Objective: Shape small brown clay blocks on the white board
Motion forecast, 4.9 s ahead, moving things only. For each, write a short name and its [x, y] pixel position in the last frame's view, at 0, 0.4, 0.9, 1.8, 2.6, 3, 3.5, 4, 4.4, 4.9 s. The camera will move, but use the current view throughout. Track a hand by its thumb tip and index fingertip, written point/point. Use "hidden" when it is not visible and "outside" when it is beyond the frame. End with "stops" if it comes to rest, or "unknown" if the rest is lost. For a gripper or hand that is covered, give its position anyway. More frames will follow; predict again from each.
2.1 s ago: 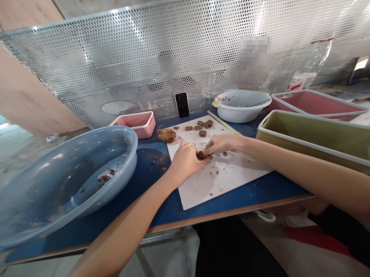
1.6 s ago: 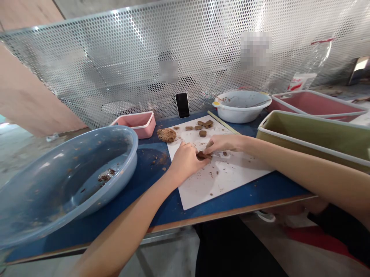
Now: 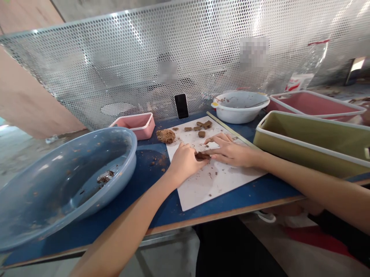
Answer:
right hand: [212, 157]/[202, 156] [210, 161]/[199, 157] [211, 160]/[201, 158] [211, 158]/[203, 157] [213, 159]/[204, 159] [213, 157]/[206, 159] [211, 148]/[210, 151] [203, 150]/[209, 154] [199, 157]/[210, 157] [200, 157]/[209, 153]

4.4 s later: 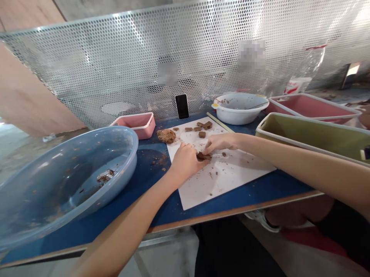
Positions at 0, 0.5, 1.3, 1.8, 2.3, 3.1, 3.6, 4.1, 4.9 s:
left hand: [209, 160]/[197, 165] [208, 160]/[197, 165] [208, 160]/[197, 166] [208, 160]/[197, 165] [208, 160]/[196, 165] [193, 146]/[192, 151] [199, 151]/[200, 151] [200, 157]/[202, 153] [202, 157]/[202, 152]
right hand: [199, 156]/[210, 157] [201, 156]/[209, 153] [201, 158]/[212, 157] [202, 160]/[211, 157] [201, 156]/[210, 155] [200, 156]/[210, 157] [210, 143]/[209, 147] [214, 158]/[209, 162] [215, 159]/[207, 158]

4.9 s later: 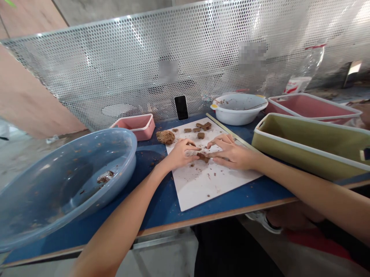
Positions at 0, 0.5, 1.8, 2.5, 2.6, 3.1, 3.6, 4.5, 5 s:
right hand: [213, 160]/[205, 160] [212, 161]/[204, 159] [211, 150]/[209, 152] [203, 160]/[206, 153] [202, 162]/[205, 153] [202, 161]/[204, 155] [205, 160]/[204, 156] [205, 158]/[208, 159] [206, 158]/[208, 158]

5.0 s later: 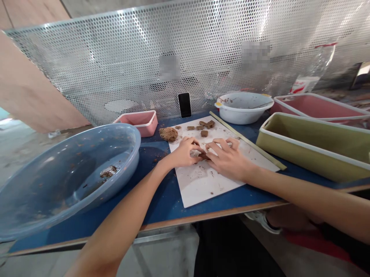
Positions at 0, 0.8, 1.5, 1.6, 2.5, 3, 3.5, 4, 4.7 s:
left hand: [203, 160]/[204, 155] [203, 161]/[202, 153] [201, 161]/[202, 155] [201, 161]/[201, 155] [198, 158]/[198, 151] [199, 153]/[200, 151] [201, 152]/[201, 152] [191, 143]/[196, 144] [191, 144]/[197, 144]
right hand: [210, 156]/[211, 156] [209, 155]/[207, 152] [210, 158]/[204, 154] [210, 159]/[204, 156] [215, 153]/[214, 155] [216, 157]/[209, 157] stops

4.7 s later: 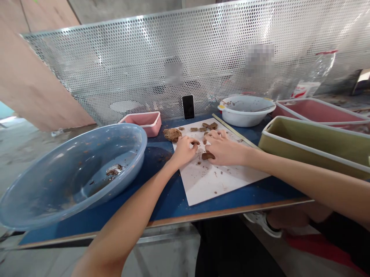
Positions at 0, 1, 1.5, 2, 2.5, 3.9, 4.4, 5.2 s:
small brown clay block: [208, 155] [210, 145] [210, 154] [209, 157] stops
left hand: [194, 145]/[200, 145] [193, 144]/[199, 146] [194, 145]/[199, 146] [193, 154]/[201, 154] [202, 155]/[202, 155] [202, 156]/[204, 155] [196, 152]/[203, 154] [194, 153]/[203, 154]
right hand: [208, 154]/[212, 156] [209, 144]/[211, 145] [207, 149]/[215, 150] unknown

